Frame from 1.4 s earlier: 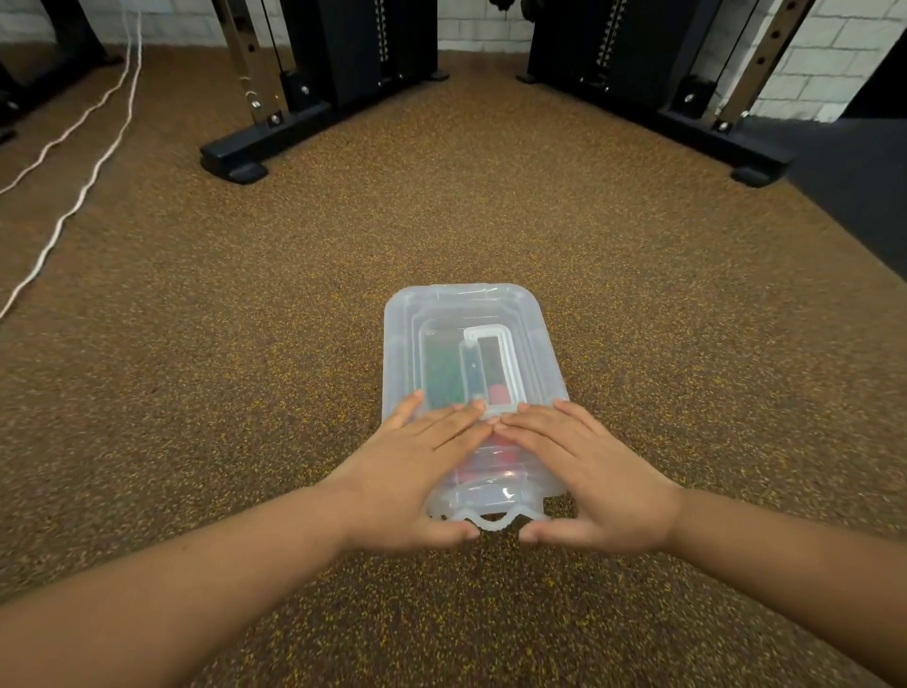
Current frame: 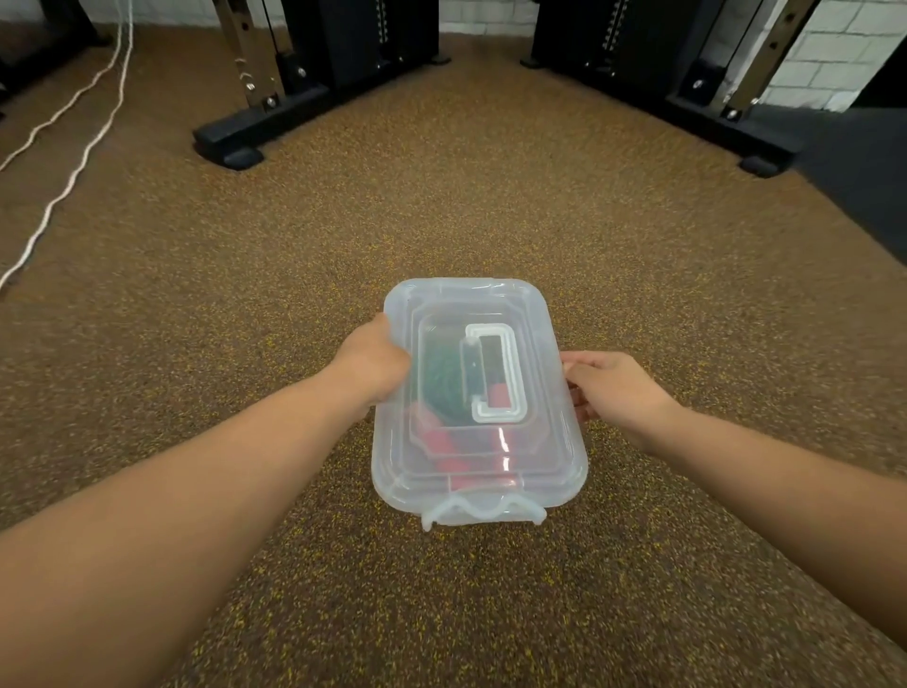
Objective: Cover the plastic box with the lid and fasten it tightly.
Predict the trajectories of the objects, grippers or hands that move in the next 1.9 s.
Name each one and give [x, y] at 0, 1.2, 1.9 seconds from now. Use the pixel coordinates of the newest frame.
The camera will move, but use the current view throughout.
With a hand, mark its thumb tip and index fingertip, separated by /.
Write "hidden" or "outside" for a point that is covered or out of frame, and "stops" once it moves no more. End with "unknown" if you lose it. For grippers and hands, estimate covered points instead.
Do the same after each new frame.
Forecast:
left hand: [396, 357]/[414, 339] [449, 275]/[417, 260] [459, 280]/[444, 275]
right hand: [570, 369]/[540, 367] [494, 292]/[496, 282] [493, 292]/[492, 284]

